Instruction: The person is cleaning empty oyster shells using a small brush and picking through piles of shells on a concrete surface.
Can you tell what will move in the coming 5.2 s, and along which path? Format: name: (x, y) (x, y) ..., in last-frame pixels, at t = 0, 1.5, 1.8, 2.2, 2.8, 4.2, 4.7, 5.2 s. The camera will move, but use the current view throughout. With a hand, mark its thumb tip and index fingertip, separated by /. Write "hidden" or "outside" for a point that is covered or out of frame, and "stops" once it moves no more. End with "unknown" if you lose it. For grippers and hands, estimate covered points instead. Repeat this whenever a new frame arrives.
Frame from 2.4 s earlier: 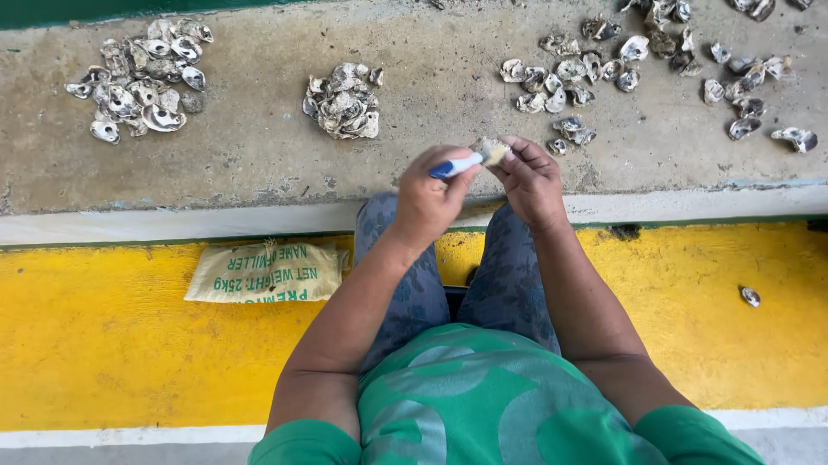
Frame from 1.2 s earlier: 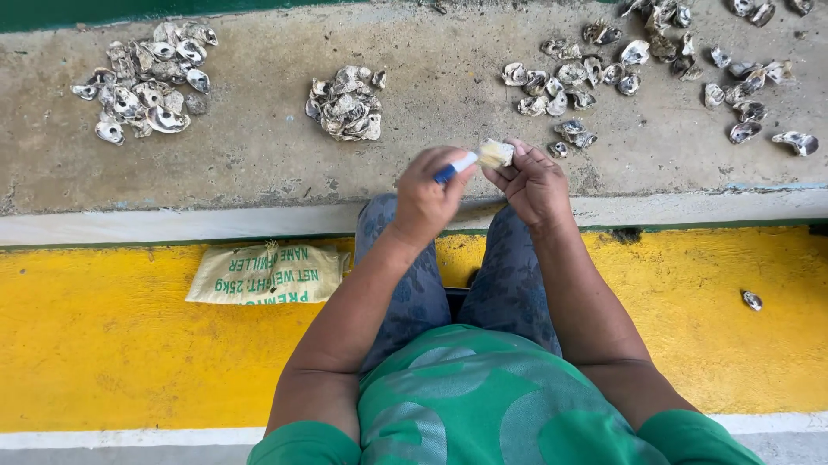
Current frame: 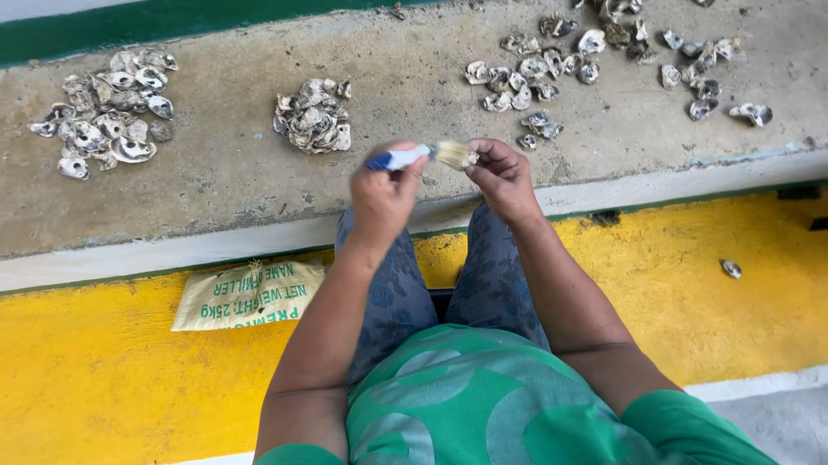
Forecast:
small brush with blue and white handle: (414, 156) (393, 145) (393, 151) (396, 206) (402, 200) (385, 194) (394, 201) (389, 197)
white oyster shell: (462, 156) (473, 139) (467, 148) (448, 114) (325, 91) (343, 120) stops
brown-backed oyster shell: (498, 78) (498, 78) (498, 78) (498, 78) (498, 78) (498, 78) (491, 88) (454, 116)
left hand: (425, 154)/(420, 146) (410, 155)/(402, 146) (405, 152)/(395, 144) (400, 208)/(397, 203) (405, 203)/(399, 196) (392, 197)/(386, 190) (399, 205)/(393, 196) (394, 200)/(390, 192)
right hand: (468, 167)/(465, 145) (491, 150)/(486, 132) (485, 148)/(475, 136) (456, 116)/(455, 101) (326, 83)/(325, 77) (517, 110)/(516, 108) (508, 112)/(497, 96) (455, 132)/(461, 127)

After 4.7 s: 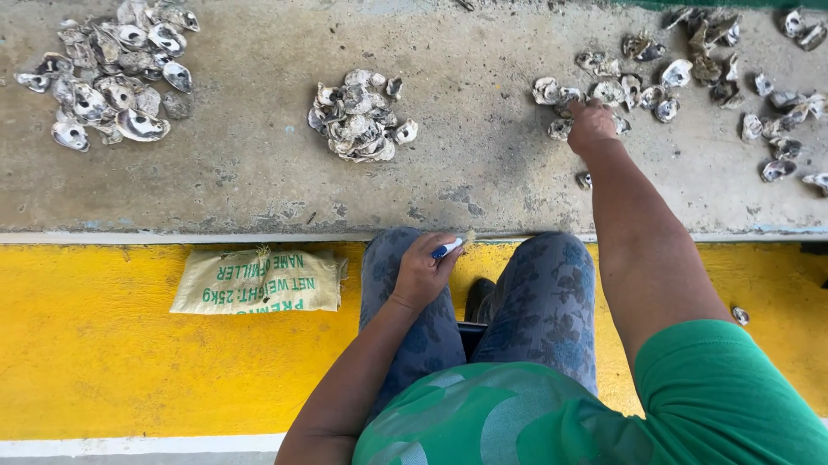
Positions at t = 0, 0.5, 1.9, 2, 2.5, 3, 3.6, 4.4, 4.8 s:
small brush with blue and white handle: (453, 245) (447, 239) (435, 236) (443, 243) (478, 258) (437, 230) (468, 235) (505, 264) (500, 248)
brown-backed oyster shell: (569, 99) (537, 149) (509, 215) (506, 213) (508, 202) (516, 206) (521, 207) (522, 221) (519, 217)
left hand: (458, 251)/(453, 239) (453, 244)/(449, 233) (447, 236)/(441, 228) (458, 245)/(454, 238) (490, 260)/(485, 253) (451, 230)/(445, 223) (473, 232)/(475, 228) (514, 269)/(510, 260) (505, 245)/(504, 238)
right hand: (582, 131)/(573, 108) (530, 165)/(539, 161) (537, 212)/(508, 201) (533, 209)/(511, 201) (537, 202)/(510, 194) (545, 205)/(520, 195) (551, 205)/(524, 195) (547, 218)/(538, 182) (539, 222)/(531, 183)

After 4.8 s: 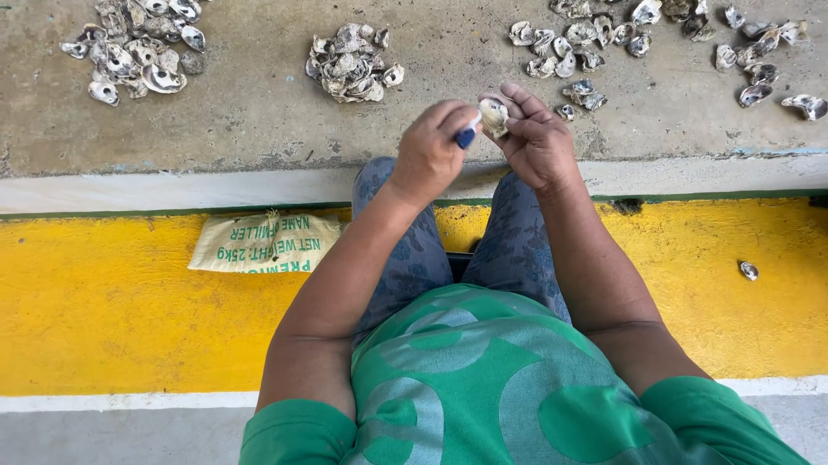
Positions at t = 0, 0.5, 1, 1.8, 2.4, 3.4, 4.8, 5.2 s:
small brush with blue and white handle: (474, 127) (468, 126) (484, 135) (494, 148) (474, 131) (470, 126) (474, 115) (471, 129)
brown-backed oyster shell: (494, 115) (498, 119) (495, 115) (504, 117) (512, 117) (501, 113) (507, 118) (509, 124)
left hand: (479, 124)/(475, 113) (479, 132)/(472, 115) (495, 143)/(492, 126) (503, 156)/(501, 139) (489, 138)/(477, 119) (479, 130)/(472, 119) (483, 119)/(476, 109) (481, 135)/(473, 122)
right hand: (513, 119)/(503, 85) (513, 121)/(508, 90) (510, 120)/(506, 89) (523, 116)/(515, 83) (531, 114)/(523, 85) (530, 103)/(501, 109) (533, 101)/(522, 110) (536, 100)/(513, 107)

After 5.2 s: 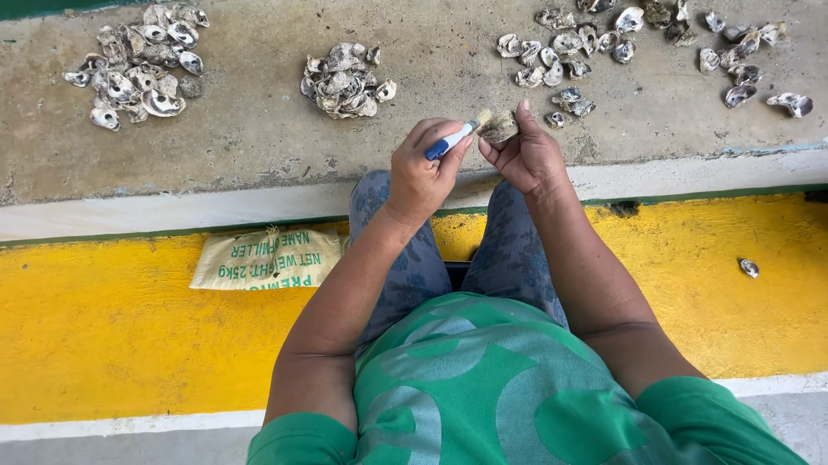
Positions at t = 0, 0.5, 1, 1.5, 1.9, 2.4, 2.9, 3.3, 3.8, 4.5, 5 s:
small brush with blue and white handle: (459, 134) (473, 140) (462, 125) (453, 122) (443, 124) (475, 131) (471, 134) (464, 138) (491, 142) (493, 141) (469, 143)
brown-backed oyster shell: (499, 127) (498, 123) (497, 120) (498, 115) (507, 116) (509, 116) stops
left hand: (470, 140)/(461, 127) (487, 148)/(482, 135) (474, 128)/(465, 115) (468, 125)/(462, 113) (458, 123)/(451, 113) (489, 137)/(479, 125) (475, 145)/(468, 132) (473, 141)/(466, 130) (497, 144)/(490, 135) (493, 142)/(492, 129) (472, 138)/(466, 131)
right hand: (525, 102)/(503, 110) (487, 141)/(494, 99) (491, 138)/(500, 93) (517, 109)/(501, 92) (538, 104)/(514, 93) (535, 102)/(510, 93) (538, 101)/(516, 97) (546, 98)/(519, 92) (538, 96)/(516, 94) (527, 91)/(506, 91) (537, 90)/(514, 89)

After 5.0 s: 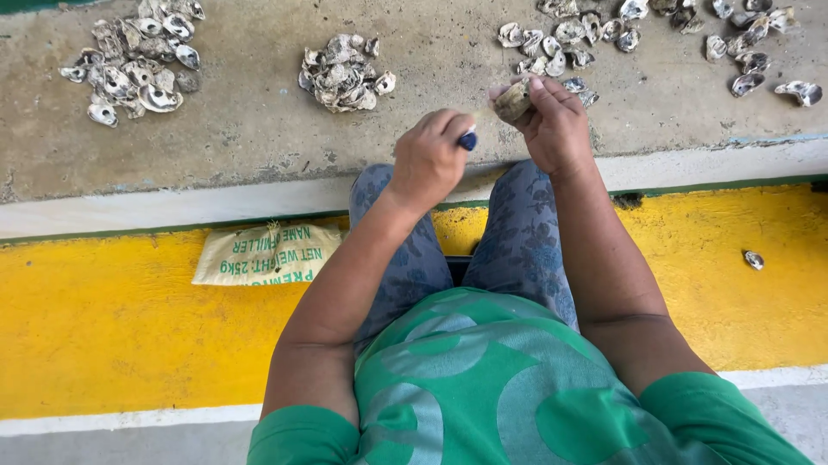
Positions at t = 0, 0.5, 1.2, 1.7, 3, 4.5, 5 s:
small brush with blue and white handle: (470, 136) (477, 139) (471, 143) (469, 136) (455, 126) (417, 173) (420, 157)
brown-backed oyster shell: (512, 102) (512, 105) (507, 102) (505, 113) (498, 114) (455, 110) (383, 57)
left hand: (473, 130)/(467, 124) (486, 142)/(478, 130) (482, 147)/(473, 130) (482, 145)/(470, 129) (466, 130)/(455, 114) (427, 174)/(423, 167) (425, 160)/(420, 148)
right hand: (539, 81)/(516, 80) (537, 88)/(515, 83) (531, 96)/(520, 77) (527, 97)/(496, 116) (517, 103)/(494, 120) (465, 96)/(454, 106) (385, 54)/(382, 52)

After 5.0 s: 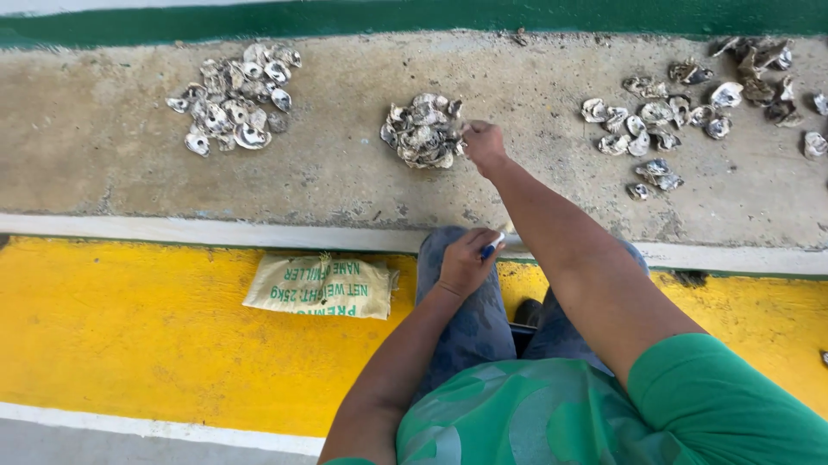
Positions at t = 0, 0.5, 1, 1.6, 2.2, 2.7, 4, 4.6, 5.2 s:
small brush with blue and white handle: (495, 242) (487, 245) (483, 242) (489, 242) (535, 265) (554, 280) (533, 253) (547, 261) (579, 281)
gray mottled oyster shell: (613, 143) (613, 143) (613, 143) (591, 148) (569, 229) (571, 239) (582, 233) (579, 229) (574, 228)
left hand: (500, 245)/(497, 233) (495, 246)/(493, 235) (488, 246)/(485, 236) (495, 245)/(491, 235) (547, 269)/(543, 258) (565, 286)/(559, 270) (543, 255)/(539, 244) (557, 270)/(558, 257) (588, 293)/(588, 278)
right hand: (462, 129)/(459, 126) (506, 163)/(511, 150) (636, 176)/(644, 164) (593, 154)/(595, 146) (601, 219)/(573, 219) (598, 229)/(577, 226) (609, 225)/(590, 216) stops

